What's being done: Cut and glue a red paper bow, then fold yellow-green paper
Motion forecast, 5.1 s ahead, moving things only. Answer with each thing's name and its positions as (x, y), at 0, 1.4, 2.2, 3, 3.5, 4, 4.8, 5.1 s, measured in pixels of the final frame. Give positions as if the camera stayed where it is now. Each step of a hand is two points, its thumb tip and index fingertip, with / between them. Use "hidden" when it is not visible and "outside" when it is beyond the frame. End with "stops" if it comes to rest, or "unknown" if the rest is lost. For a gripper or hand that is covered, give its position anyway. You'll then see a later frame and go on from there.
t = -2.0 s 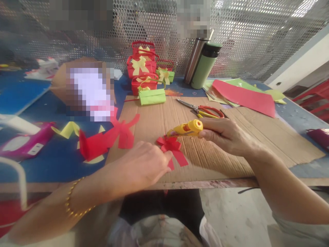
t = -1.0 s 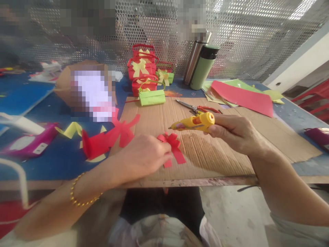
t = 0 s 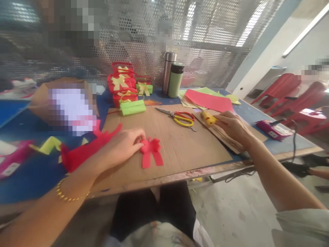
yellow hot glue gun: (209, 119) (203, 125) stops
right hand: (214, 122)/(211, 120) (157, 142)/(151, 143) (159, 146)/(149, 147) (162, 146)/(147, 149) (164, 145)/(149, 148) (153, 144)/(151, 153) stops

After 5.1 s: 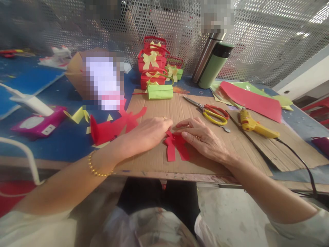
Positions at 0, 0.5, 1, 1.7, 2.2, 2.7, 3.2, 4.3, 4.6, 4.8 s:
red paper bow: (176, 143) (176, 143) (176, 143) (175, 143) (175, 143) (175, 143) (175, 143) (182, 123) (183, 120) (182, 117)
left hand: (164, 130)/(165, 136) (163, 130)/(165, 137) (164, 129)/(165, 136) (164, 130)/(165, 136) (165, 130)/(166, 137) (165, 130)/(166, 136) (165, 130)/(166, 136) (171, 112)/(178, 107) (184, 124)/(179, 120) (181, 119)/(180, 117)
right hand: (181, 134)/(173, 140) (181, 134)/(171, 139) (181, 135)/(172, 140) (180, 136)/(172, 141) (180, 137)/(174, 143) (179, 138)/(175, 142) (182, 135)/(175, 139) (185, 123)/(184, 102) (187, 120)/(186, 98) (188, 119)/(188, 97)

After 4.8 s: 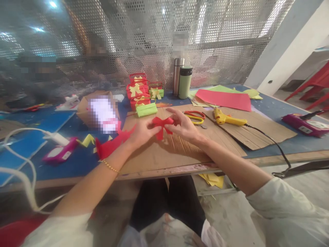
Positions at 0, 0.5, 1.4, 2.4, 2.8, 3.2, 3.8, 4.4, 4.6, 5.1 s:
red paper bow: (163, 126) (162, 124) (155, 123) (160, 127) (156, 123) (151, 122) stops
left hand: (162, 127)/(163, 126) (161, 126)/(160, 127) (157, 123)/(157, 122) (160, 129)/(160, 128) (157, 126)/(158, 123) (153, 126)/(151, 124) stops
right hand: (166, 126)/(165, 110) (169, 131)/(163, 118) (175, 129)/(169, 115) (180, 128)/(169, 118) (173, 125)/(170, 123) (173, 128)/(172, 129) (174, 125)/(174, 128) (174, 127)/(174, 129) (175, 125)/(177, 130) (173, 119)/(183, 130)

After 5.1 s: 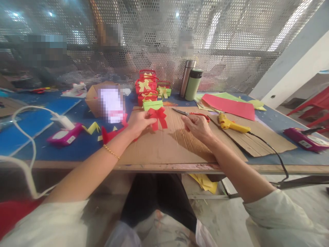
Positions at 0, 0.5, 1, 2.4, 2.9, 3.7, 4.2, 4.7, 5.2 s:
red paper bow: (157, 117) (157, 116) (157, 116) (159, 118) (160, 121) stops
left hand: (157, 121)/(157, 118) (158, 121)/(156, 119) (157, 120)/(156, 119) (159, 122)/(159, 121) (160, 125)/(161, 122) (161, 126)/(160, 125) stops
right hand: (180, 116)/(187, 128) (185, 117)/(180, 117) (184, 125)/(184, 129) (161, 118)/(161, 119) (163, 119)/(162, 120) (165, 121)/(164, 122) (166, 121)/(162, 121) (166, 122)/(165, 123) (166, 122)/(167, 123)

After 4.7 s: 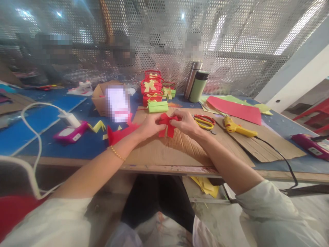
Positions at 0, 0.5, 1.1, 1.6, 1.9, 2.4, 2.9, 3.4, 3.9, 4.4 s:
red paper bow: (167, 123) (168, 124) (168, 124) (167, 122) (167, 124) (167, 123) (165, 122) (166, 121) (158, 113) (161, 118)
left hand: (166, 126)/(164, 126) (166, 126)/(164, 126) (168, 127)/(164, 127) (168, 127)/(165, 124) (168, 127)/(166, 125) (169, 128)/(167, 125) (167, 125)/(167, 121) (167, 126)/(165, 122) (160, 117)/(159, 114) (164, 123)/(162, 120)
right hand: (171, 123)/(171, 124) (171, 123)/(173, 124) (171, 122)/(171, 124) (171, 111)/(174, 117) (171, 119)/(168, 120) (173, 114)/(172, 118) (172, 123)/(167, 122) (178, 115)/(172, 115) (190, 117)/(194, 125) (191, 130)/(200, 136)

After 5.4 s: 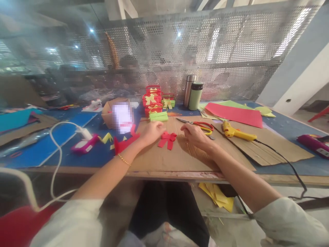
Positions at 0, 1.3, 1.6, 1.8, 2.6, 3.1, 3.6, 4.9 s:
yellow hot glue gun: (234, 132) (230, 131) (229, 130) (231, 130) (191, 115) (189, 121) stops
yellow-green paper handbag: (159, 117) (160, 118) (158, 117) (159, 118) (167, 118) (169, 119) stops
left hand: (164, 129)/(163, 128) (157, 118)/(150, 114) (158, 118)/(155, 115) (159, 118)/(156, 115) (166, 116)/(163, 114) (168, 116)/(165, 115) stops
right hand: (186, 130)/(180, 132) (233, 138)/(233, 133) (232, 136)/(233, 135) (231, 135)/(234, 133) (187, 120)/(183, 118) (185, 126)/(180, 123) (185, 126)/(182, 126) (186, 125)/(184, 128)

